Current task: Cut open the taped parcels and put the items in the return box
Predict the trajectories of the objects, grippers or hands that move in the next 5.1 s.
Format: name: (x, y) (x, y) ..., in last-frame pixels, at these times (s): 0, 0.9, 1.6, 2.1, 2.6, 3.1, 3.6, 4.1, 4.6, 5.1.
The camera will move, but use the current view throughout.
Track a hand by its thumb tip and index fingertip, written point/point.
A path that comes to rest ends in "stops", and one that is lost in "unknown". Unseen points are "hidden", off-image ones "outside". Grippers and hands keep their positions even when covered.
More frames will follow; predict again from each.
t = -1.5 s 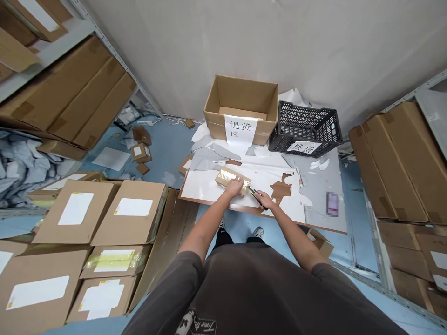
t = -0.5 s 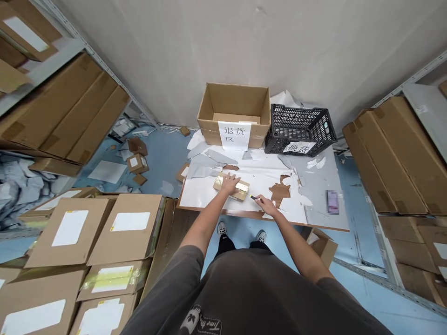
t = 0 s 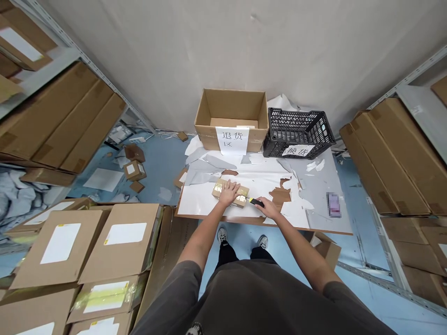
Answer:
yellow and black utility knife: (257, 203) (257, 203) (258, 203) (265, 198) (253, 195) (250, 184) (250, 190) (246, 179) (257, 200) (256, 198)
left hand: (240, 193)/(240, 184) (240, 194)/(240, 186) (240, 195)/(240, 185) (240, 195)/(240, 186) (235, 200)/(232, 190) (235, 195)/(226, 195) (231, 205)/(239, 199) (237, 202)/(236, 194) stops
right hand: (256, 204)/(255, 200) (256, 204)/(255, 201) (257, 205)/(256, 201) (262, 201)/(262, 197) (244, 200)/(252, 195) (241, 190)/(249, 186) (242, 197)/(249, 191) (239, 188)/(247, 181) (252, 197)/(256, 201) (253, 198)/(257, 202)

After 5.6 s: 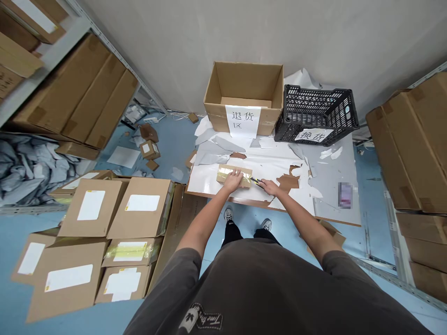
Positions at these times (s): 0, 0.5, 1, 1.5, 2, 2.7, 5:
yellow and black utility knife: (261, 183) (262, 186) (268, 190) (261, 183) (261, 182) (259, 179) (256, 182)
left hand: (241, 187)/(243, 176) (241, 188)/(243, 178) (243, 181)/(243, 173) (243, 177)/(243, 168) (243, 176)/(242, 169) (243, 176)/(242, 169) (232, 182)/(231, 182)
right hand: (256, 182)/(261, 186) (255, 184)/(261, 188) (262, 186)/(266, 192) (260, 185)/(261, 183) (259, 185)/(260, 182) (259, 183)/(260, 182) (251, 179)/(248, 178)

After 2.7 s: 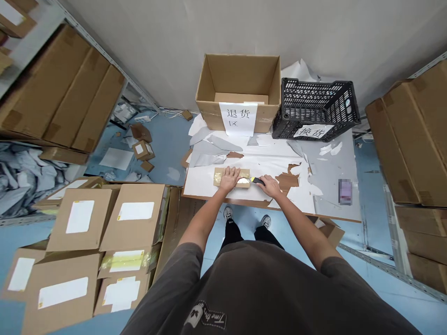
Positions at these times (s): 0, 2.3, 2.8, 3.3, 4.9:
yellow and black utility knife: (258, 181) (256, 184) (252, 188) (250, 188) (285, 191)
left hand: (241, 178)/(240, 170) (230, 184)/(229, 183) (227, 185)/(230, 186) (231, 181)/(232, 181) (236, 186)/(224, 172)
right hand: (259, 184)/(259, 182) (250, 181)/(247, 180) (247, 185)/(244, 182) (245, 186)/(241, 183) (285, 183)/(286, 189)

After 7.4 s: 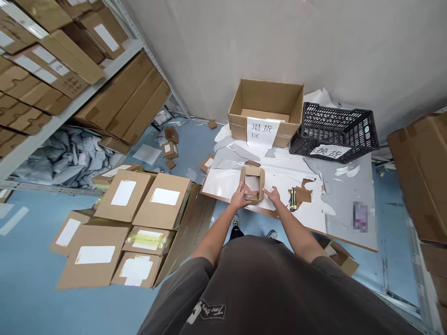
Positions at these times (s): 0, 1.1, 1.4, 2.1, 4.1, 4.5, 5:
small taped cardboard parcel: (252, 183) (252, 179) (245, 178) (245, 179) (232, 176) stops
small pink product box: hidden hidden hidden (244, 183) (271, 187) stops
white translucent wrapping sheet: (252, 183) (250, 177) (243, 178) (244, 185) (270, 190) (259, 187) (259, 187)
left hand: (250, 204)/(248, 187) (246, 199)/(248, 195) (239, 197)/(240, 193) (240, 199)/(239, 195) (274, 196)/(272, 193) (255, 188)/(254, 190) (260, 195)/(259, 194)
right hand: (264, 188)/(270, 185) (255, 170)/(252, 159) (243, 173)/(242, 168) (242, 186)/(241, 177) (281, 198)/(282, 201) (275, 195)/(279, 194) (274, 194)/(278, 192)

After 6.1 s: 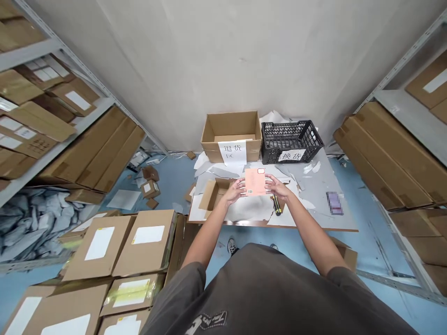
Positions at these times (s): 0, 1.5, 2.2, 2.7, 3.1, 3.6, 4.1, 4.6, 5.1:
small pink product box: (255, 181) (254, 179) (265, 170) (251, 136) (246, 126) (244, 130) hidden hidden hidden
left hand: (248, 190)/(247, 180) (249, 188)/(251, 174) (258, 180)/(254, 167) (245, 142)/(242, 135) (240, 129)/(235, 125) (235, 131)/(234, 128) (245, 181)/(244, 177) (244, 213)/(240, 205) (245, 211)/(248, 209)
right hand: (265, 187)/(263, 177) (264, 187)/(265, 178) (275, 176)/(274, 168) (259, 139)/(259, 134) (256, 126)/(257, 123) (264, 130)/(262, 129) (268, 171)/(265, 169) (259, 201)/(260, 195) (256, 205)/(256, 204)

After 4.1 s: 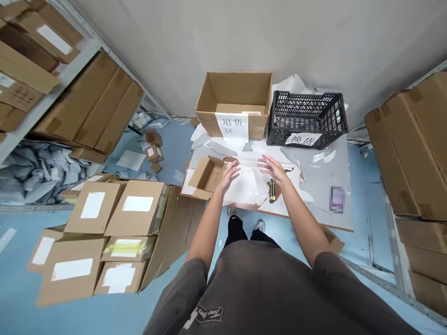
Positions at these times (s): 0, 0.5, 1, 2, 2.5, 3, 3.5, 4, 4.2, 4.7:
small taped cardboard parcel: (207, 176) (207, 176) (207, 176) (223, 179) (237, 173) (348, 220) (334, 258) (334, 258) (334, 258) hidden
white translucent wrapping sheet: (246, 185) (246, 185) (246, 188) (238, 181) (232, 177) (350, 227) (389, 281) hidden hidden hidden
left hand: (236, 167)/(238, 161) (235, 196)/(233, 187) (236, 194)/(240, 193) (203, 192)/(205, 192) (218, 192)/(220, 193) (326, 234)/(326, 236) (379, 269)/(391, 271) (329, 216)/(335, 203) (279, 207)/(279, 193) (156, 233)/(143, 224)
right hand: (265, 160)/(262, 156) (252, 187)/(255, 180) (248, 191)/(248, 190) unknown

